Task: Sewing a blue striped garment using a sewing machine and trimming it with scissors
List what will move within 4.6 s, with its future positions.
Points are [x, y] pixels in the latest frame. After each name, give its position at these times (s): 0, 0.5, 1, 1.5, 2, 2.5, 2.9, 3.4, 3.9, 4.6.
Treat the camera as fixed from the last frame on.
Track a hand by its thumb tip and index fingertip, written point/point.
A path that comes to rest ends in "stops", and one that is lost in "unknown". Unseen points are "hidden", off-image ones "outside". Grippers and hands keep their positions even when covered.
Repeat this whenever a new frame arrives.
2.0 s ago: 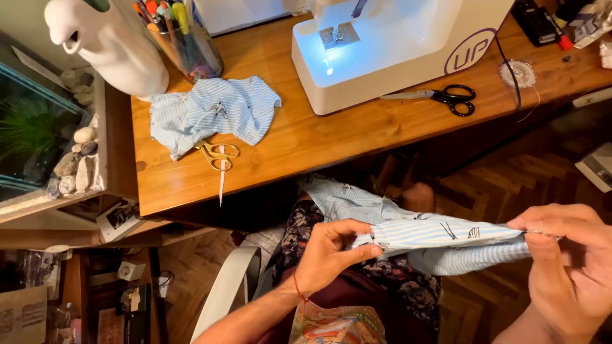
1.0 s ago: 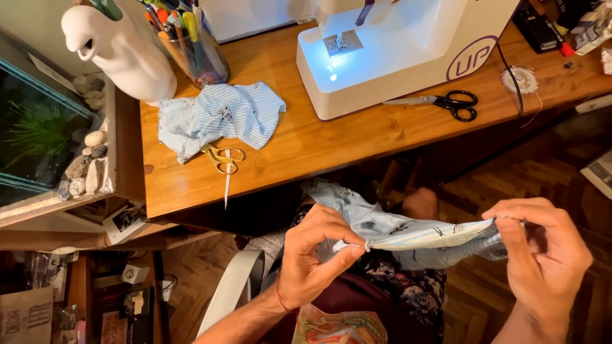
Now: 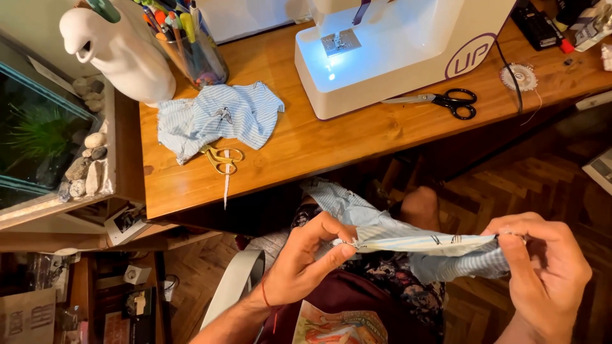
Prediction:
blue striped garment with bird print: [411, 241] [394, 244] [401, 230] [402, 232] [384, 241] [392, 241] [394, 230] [401, 226] [395, 216] [390, 208]
left hand: [350, 249]/[346, 246] [347, 237]/[333, 239] [353, 240]/[348, 237] [364, 238]/[360, 235] [372, 247]/[370, 242] [377, 245]/[380, 229] [333, 208]/[330, 215] [342, 202]/[339, 200] [327, 162]/[327, 163] [317, 156]/[317, 158]
right hand: [505, 232]/[510, 233] [473, 241]/[467, 241] [483, 204]/[479, 209] [474, 204]/[470, 213] [406, 256]/[409, 257] [415, 250]/[417, 255] [471, 223]/[466, 221] [481, 211]/[475, 209] [522, 181]/[516, 179] [535, 163]/[520, 162]

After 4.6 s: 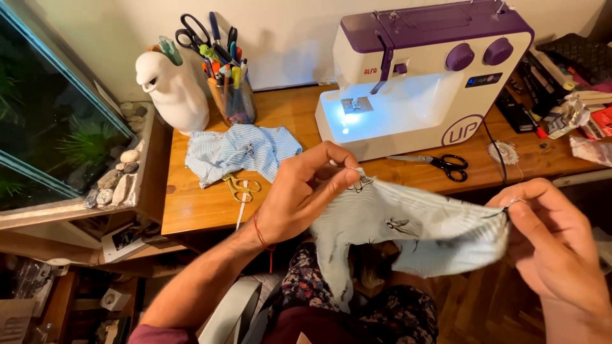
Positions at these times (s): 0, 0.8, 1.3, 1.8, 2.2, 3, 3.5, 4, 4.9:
blue striped garment with bird print: [402, 227] [433, 247] [448, 248] [450, 252] [444, 247] [408, 249] [414, 254] [396, 223] [419, 211]
left hand: [355, 173]/[353, 176] [381, 204]/[390, 189] [409, 201]/[415, 172] [413, 208]/[418, 191] [415, 212]/[412, 201] [418, 226]/[411, 208] [407, 212]/[424, 210] [382, 192]/[381, 182] [368, 159]/[363, 160]
right hand: [515, 206]/[504, 205] [563, 237]/[550, 230] [609, 262]/outside outside [539, 240]/[572, 216] [421, 231]/[417, 214] [420, 241]/[411, 211] [496, 258]/[495, 209] [507, 214]/[517, 208]

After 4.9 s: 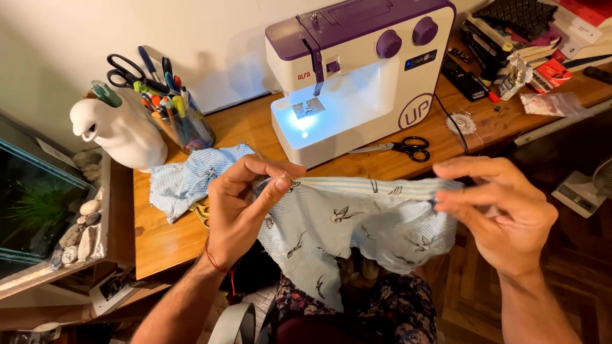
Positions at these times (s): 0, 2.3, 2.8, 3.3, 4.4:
blue striped garment with bird print: [349, 220] hidden hidden [238, 150] [279, 164]

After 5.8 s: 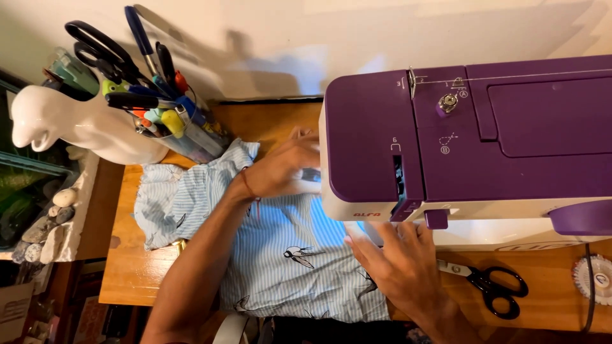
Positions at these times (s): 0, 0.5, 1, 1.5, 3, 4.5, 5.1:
blue striped garment with bird print: [301, 253] [302, 253] [303, 255] [303, 255] [298, 269] [297, 254] [300, 251]
left hand: [328, 186]/[341, 182] [329, 211]/[337, 208] [327, 225]/[331, 223] [334, 216]/[340, 206] [343, 230]/[336, 218] [342, 216]/[352, 156] [340, 210]/[354, 154]
right hand: [346, 237]/[362, 239] [348, 231]/[358, 233] [343, 222]/[353, 231] [351, 222]/[367, 224] [351, 240]/[362, 232] [347, 250]/[370, 218] [342, 248]/[372, 223]

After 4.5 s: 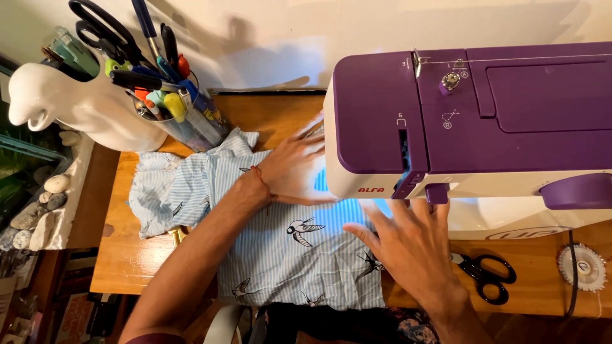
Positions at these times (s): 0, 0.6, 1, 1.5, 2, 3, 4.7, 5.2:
blue striped garment with bird print: [298, 237] [301, 234] [299, 233] [302, 233] [302, 232] [302, 234] [313, 258] [313, 258]
left hand: [343, 200]/[354, 142] [341, 195]/[356, 140] [326, 143]/[340, 110] [315, 69]/[384, 91] [325, 72]/[382, 83] [326, 83]/[374, 83] outside outside
right hand: [347, 233]/[370, 203] [343, 232]/[371, 208] [339, 230]/[374, 216] [341, 231]/[377, 218] [341, 231]/[379, 221] [341, 233]/[381, 227] unknown

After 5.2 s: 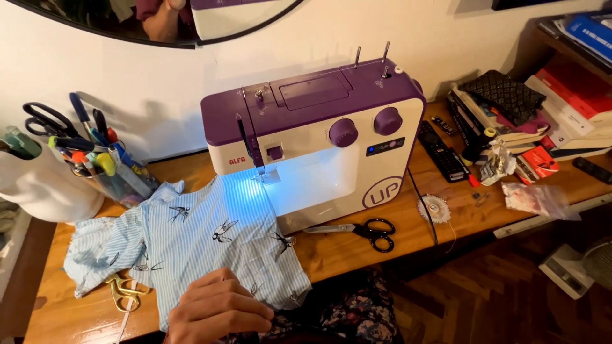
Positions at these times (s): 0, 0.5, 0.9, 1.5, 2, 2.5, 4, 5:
blue striped garment with bird print: [225, 241] [225, 241] [230, 253] [232, 250] [224, 239] [217, 241] [215, 242] [212, 237]
left hand: outside/[275, 327] [211, 260]/[213, 257] [212, 231]/[205, 201] [200, 214]/[199, 209] [194, 179]/[188, 181] [253, 213]/[250, 195] [258, 196]/[242, 171] [253, 188]/[243, 167]

